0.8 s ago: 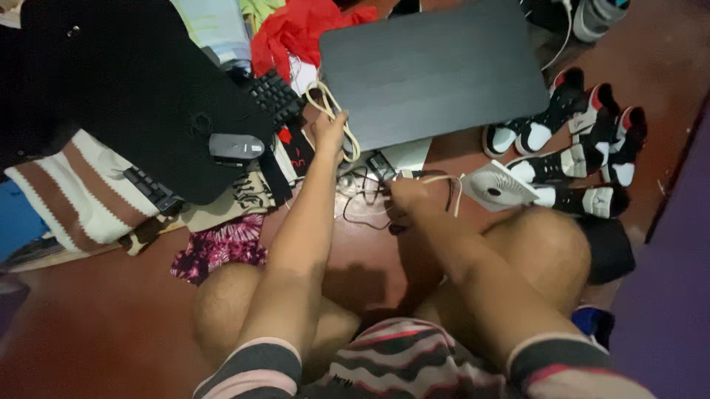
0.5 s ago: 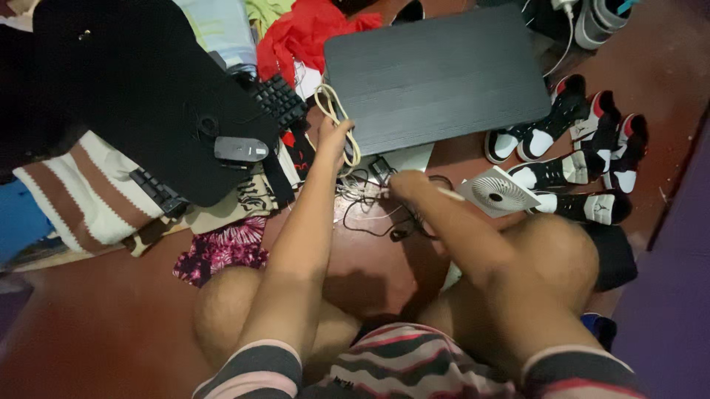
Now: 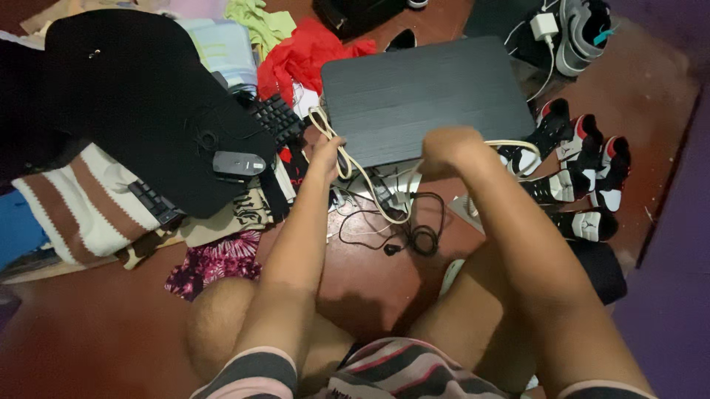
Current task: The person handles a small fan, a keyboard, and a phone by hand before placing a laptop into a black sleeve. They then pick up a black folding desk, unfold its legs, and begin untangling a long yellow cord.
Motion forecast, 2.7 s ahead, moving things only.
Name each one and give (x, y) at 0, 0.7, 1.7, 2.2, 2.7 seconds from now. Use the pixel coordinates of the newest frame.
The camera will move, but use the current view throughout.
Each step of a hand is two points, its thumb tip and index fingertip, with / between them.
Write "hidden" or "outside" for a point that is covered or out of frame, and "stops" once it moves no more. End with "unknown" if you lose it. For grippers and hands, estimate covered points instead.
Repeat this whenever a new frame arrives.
long pale yellow cord: (388, 214) (410, 171) (413, 160) (418, 140) (433, 124)
left hand: (342, 141)/(341, 131) (335, 137)/(336, 135) (362, 159)/(342, 148) (372, 184)/(365, 183) (405, 177)/(400, 171)
right hand: (424, 175)/(437, 166) (500, 121)/(487, 129) (477, 74)/(477, 83) (502, 79)/(502, 83) (515, 81)/(510, 88)

